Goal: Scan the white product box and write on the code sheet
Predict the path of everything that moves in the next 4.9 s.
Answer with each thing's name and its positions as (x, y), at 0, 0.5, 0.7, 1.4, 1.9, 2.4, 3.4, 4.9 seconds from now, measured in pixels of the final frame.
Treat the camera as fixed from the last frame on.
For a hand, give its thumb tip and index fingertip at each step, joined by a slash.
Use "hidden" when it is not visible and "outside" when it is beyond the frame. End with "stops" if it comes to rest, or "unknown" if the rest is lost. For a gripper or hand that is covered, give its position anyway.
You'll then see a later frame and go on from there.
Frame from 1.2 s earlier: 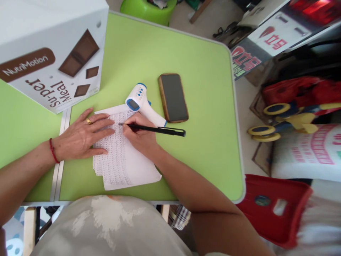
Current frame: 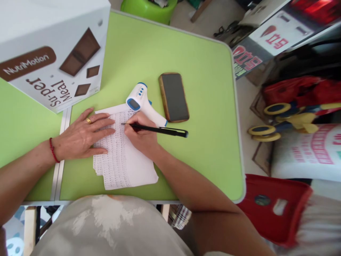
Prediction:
black pen: (155, 129) (156, 128) (159, 127) (156, 129) (156, 128) (159, 128) (160, 128) (127, 147)
white and blue handheld scanner: (144, 104) (144, 104) (144, 104) (144, 104) (144, 104) (144, 104) (144, 104) (137, 103)
right hand: (128, 125)/(130, 130) (129, 125)/(131, 128) (131, 124)/(132, 127) (127, 127)/(129, 130) (127, 127)/(129, 131) (129, 126)/(132, 130) (131, 125)/(132, 130) (137, 118)/(134, 104)

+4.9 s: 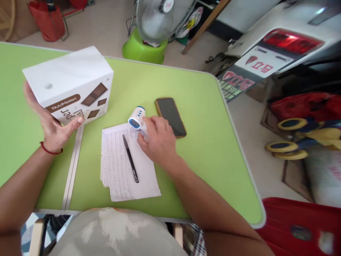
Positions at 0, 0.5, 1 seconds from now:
white NutriMotion product box: hidden (80, 92) (107, 123)
right hand: (140, 134)/(137, 122) (139, 131)/(143, 118) unknown

